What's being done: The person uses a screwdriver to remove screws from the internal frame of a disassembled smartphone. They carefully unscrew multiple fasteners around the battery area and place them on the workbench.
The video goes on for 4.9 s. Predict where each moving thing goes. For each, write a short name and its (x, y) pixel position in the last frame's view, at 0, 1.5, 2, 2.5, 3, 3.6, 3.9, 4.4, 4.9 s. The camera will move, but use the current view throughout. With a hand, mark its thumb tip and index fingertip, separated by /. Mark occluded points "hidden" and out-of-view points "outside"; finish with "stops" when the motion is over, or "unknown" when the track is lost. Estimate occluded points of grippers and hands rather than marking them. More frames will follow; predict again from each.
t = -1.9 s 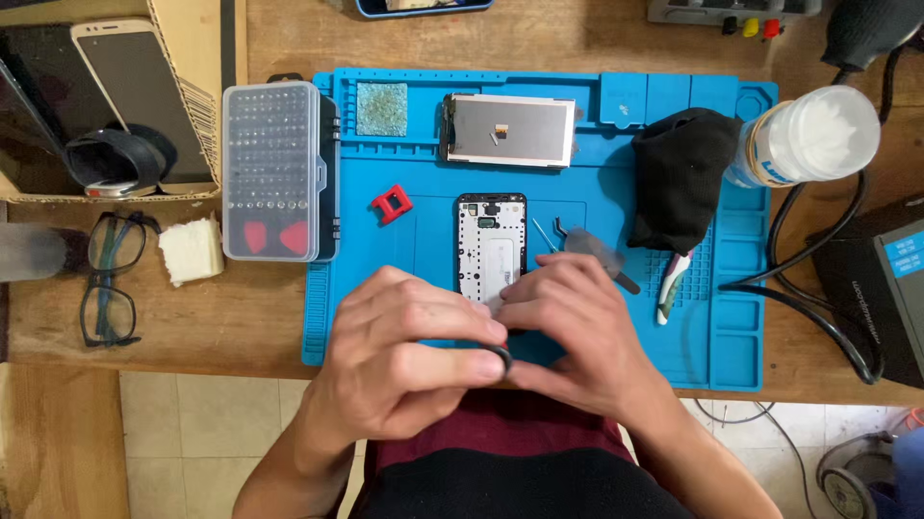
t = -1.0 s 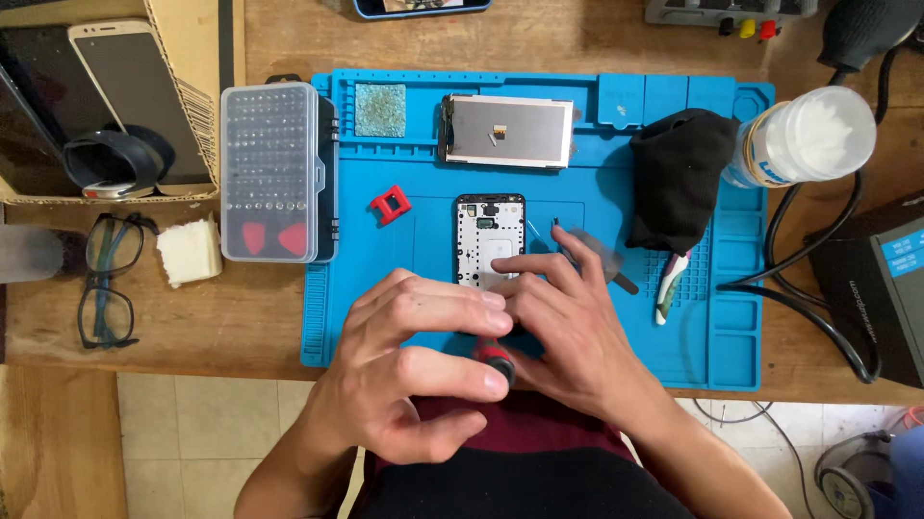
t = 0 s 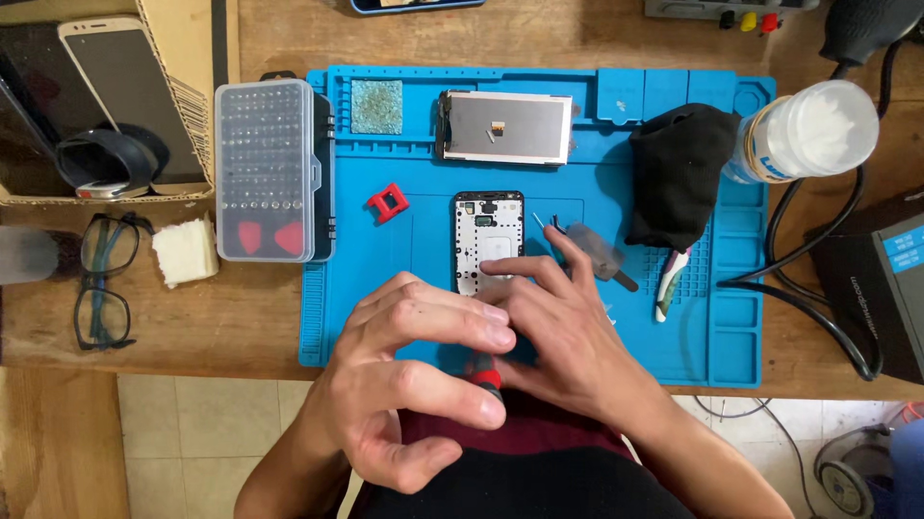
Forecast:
red and black precision screwdriver: (484, 372) (457, 343) (465, 353) (463, 354) (459, 348) (456, 351) (457, 351) (472, 361) (477, 360)
left hand: (464, 439)/(494, 410) (480, 379)/(431, 356) (471, 360)/(446, 363) (467, 361)/(444, 361) (464, 353)/(437, 355) (463, 353)/(439, 356) (463, 352)/(439, 356) (460, 379)/(461, 374) (475, 367)/(472, 377)
right hand: (473, 351)/(480, 317) (580, 312)/(581, 292) (575, 314)/(570, 302) (570, 315)/(565, 302) (565, 314)/(561, 302) (561, 313)/(556, 302) stops

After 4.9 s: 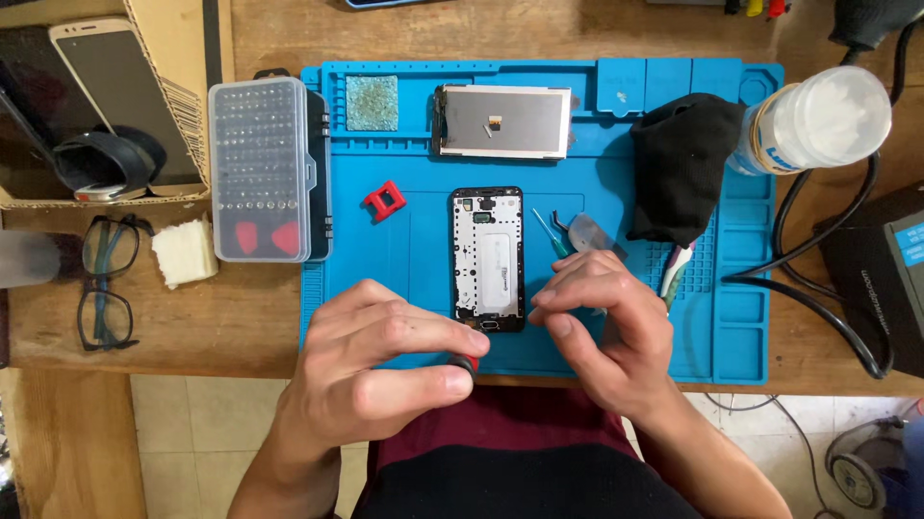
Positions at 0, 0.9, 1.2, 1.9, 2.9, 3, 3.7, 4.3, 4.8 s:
red and black precision screwdriver: (465, 363) (505, 349) (487, 356) (468, 351) (414, 312) (413, 312) (511, 315) (581, 318) (557, 320)
left hand: (464, 369)/(458, 381) (515, 360)/(514, 359) (474, 391)/(487, 372) (464, 368)/(452, 368) (434, 323)/(377, 313) (434, 324)/(377, 314) (543, 375)/(549, 351) (457, 308)/(474, 300) (453, 303)/(469, 295)
right hand: (552, 314)/(548, 306) (501, 362)/(498, 328) (513, 340)/(511, 311) (535, 328)/(532, 315) (536, 326)/(534, 315) (536, 328)/(534, 316) (524, 370)/(538, 326) (553, 329)/(642, 289) (530, 331)/(604, 290)

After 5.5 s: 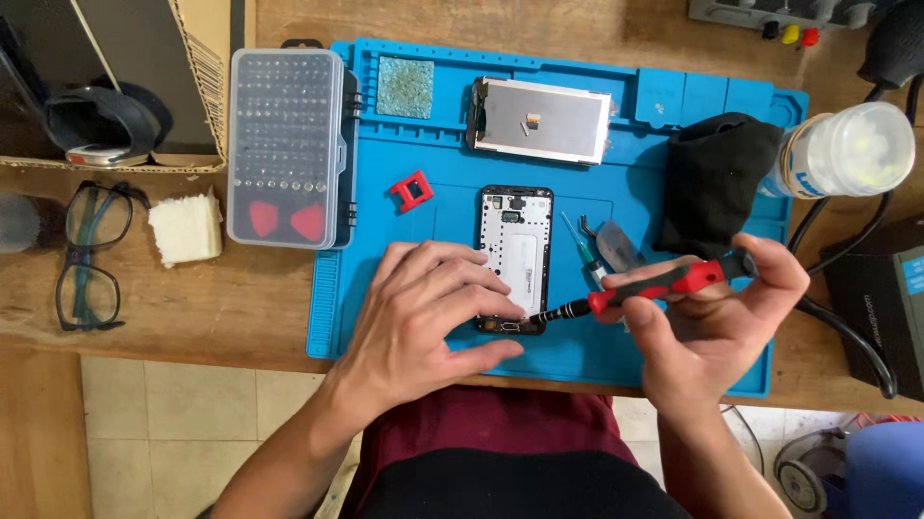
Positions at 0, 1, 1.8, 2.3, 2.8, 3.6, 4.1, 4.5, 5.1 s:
red and black precision screwdriver: (640, 288) (644, 289) (618, 293) (549, 315) (545, 336) (482, 304) (491, 319) (486, 321) (471, 308)
black curved tweezers: (592, 235) (592, 235) (592, 235) (592, 235) (592, 235) (592, 235) (641, 270) (633, 277) (648, 286)
left hand: (524, 346)/(512, 312) (536, 333)/(524, 319) (527, 319)/(511, 305) (523, 316)/(508, 296) (544, 346)/(532, 311) (489, 309)/(490, 283) (514, 328)/(504, 306) (511, 324)/(518, 310) (509, 317)/(505, 291)
right hand: (629, 298)/(728, 258) (645, 290)/(757, 243) (641, 300)/(692, 268) (569, 346)/(594, 315) (543, 380)/(569, 356) (642, 292)/(649, 281) (638, 294)/(659, 291) (635, 292)/(645, 286) (647, 300)/(627, 269)

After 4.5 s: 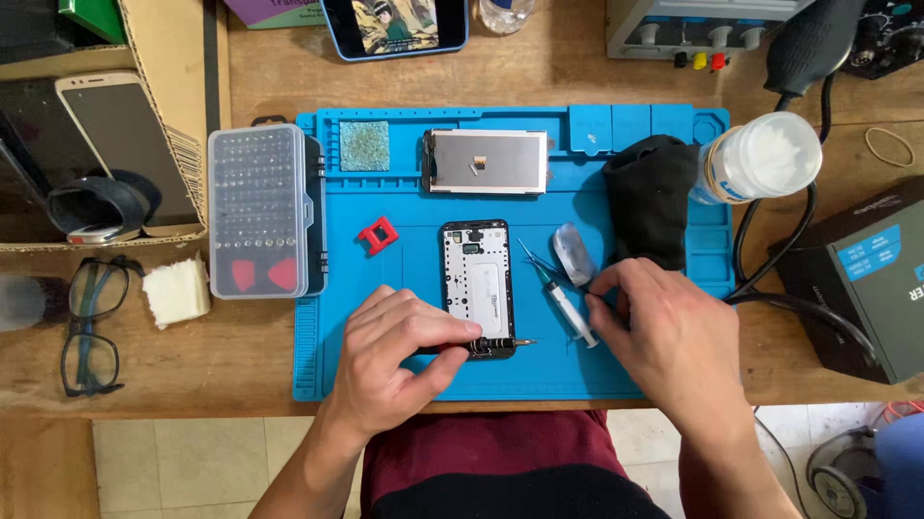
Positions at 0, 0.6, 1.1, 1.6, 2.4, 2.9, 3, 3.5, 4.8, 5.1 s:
red and black precision screwdriver: (445, 345) (433, 335) (436, 338) (443, 342) (453, 344) (454, 347) (454, 347) (455, 348) (443, 360) (445, 380)
black curved tweezers: (585, 291) (592, 298) (577, 309) (588, 312) (558, 328) (556, 324) (555, 325) (556, 325) (558, 319) (526, 293)
left hand: (467, 345)/(474, 333) (468, 339)/(463, 316) (460, 333)/(467, 319) (474, 340)/(469, 319) (473, 349)/(461, 322) (477, 352)/(464, 326) (477, 352)/(467, 324) (481, 353)/(468, 327) (475, 358)/(466, 338) (481, 381)/(472, 367)
right hand: (596, 306)/(604, 298) (602, 311)/(581, 284) (594, 308)/(579, 301) (586, 326)/(563, 296) (542, 332)/(557, 317) (538, 330)/(553, 314) (539, 330)/(554, 313) (540, 331)/(556, 316) (545, 326)/(558, 313) (525, 304)/(542, 293)

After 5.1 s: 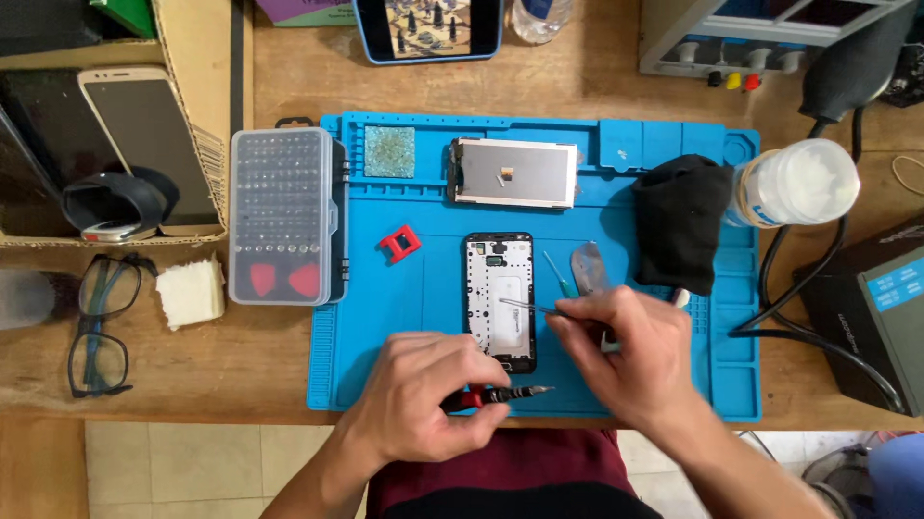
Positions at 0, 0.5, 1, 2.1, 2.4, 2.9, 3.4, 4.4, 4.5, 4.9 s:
red and black precision screwdriver: (474, 398) (464, 396) (463, 390) (366, 336) (367, 331) (389, 332) (392, 339) (585, 356) (625, 337) (593, 331)
black curved tweezers: (560, 313) (449, 242) (457, 241) (454, 267) (464, 252) (468, 275) (586, 277) (544, 314) stops
small red magnetizer block: (400, 244) (400, 244) (400, 244) (406, 274) (405, 269) (428, 296) (440, 297) stops
left hand: (511, 401)/(502, 386) (502, 395)/(489, 379) (501, 389)/(491, 375) (391, 323)/(379, 295) (394, 319)/(379, 268) (412, 319)/(413, 266) (431, 330)/(402, 322) (502, 371)/(522, 317) (483, 348)/(479, 301) (466, 331)/(487, 329)
right hand: (552, 320)/(571, 310) (469, 243)/(493, 245) (476, 243)/(493, 243) (478, 269)/(465, 259) (496, 256)/(479, 236) (488, 280)/(476, 266) (603, 288)/(614, 277) (626, 378)/(633, 343) (662, 351)/(686, 335) (605, 326)/(635, 307)

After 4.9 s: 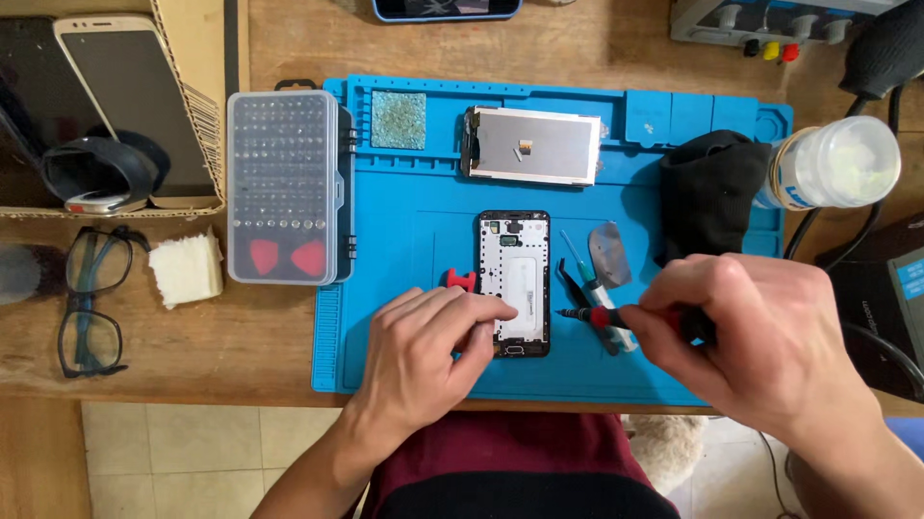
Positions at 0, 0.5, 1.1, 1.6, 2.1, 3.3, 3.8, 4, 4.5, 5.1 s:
red and black precision screwdriver: (621, 319) (613, 325) (614, 326) (615, 325) (616, 327) (578, 333) (573, 328) (580, 330) (611, 346) hidden
left hand: (483, 316)/(506, 314) (481, 314)/(502, 304) (482, 314)/(502, 306) (483, 316)/(503, 308) (484, 314)/(504, 306) (481, 316)/(503, 310) (481, 312)/(504, 307) (486, 313)/(508, 306) (502, 332)/(517, 307) (609, 372)/(618, 358)
right hand: (633, 313)/(668, 293) (624, 311)/(638, 299) (626, 306)/(634, 293) (623, 307)/(637, 289) (614, 318)/(630, 294) (555, 356)/(602, 328) (566, 341)/(616, 328) (590, 336)/(612, 324) (605, 355)/(663, 341) (629, 326)/(620, 318)

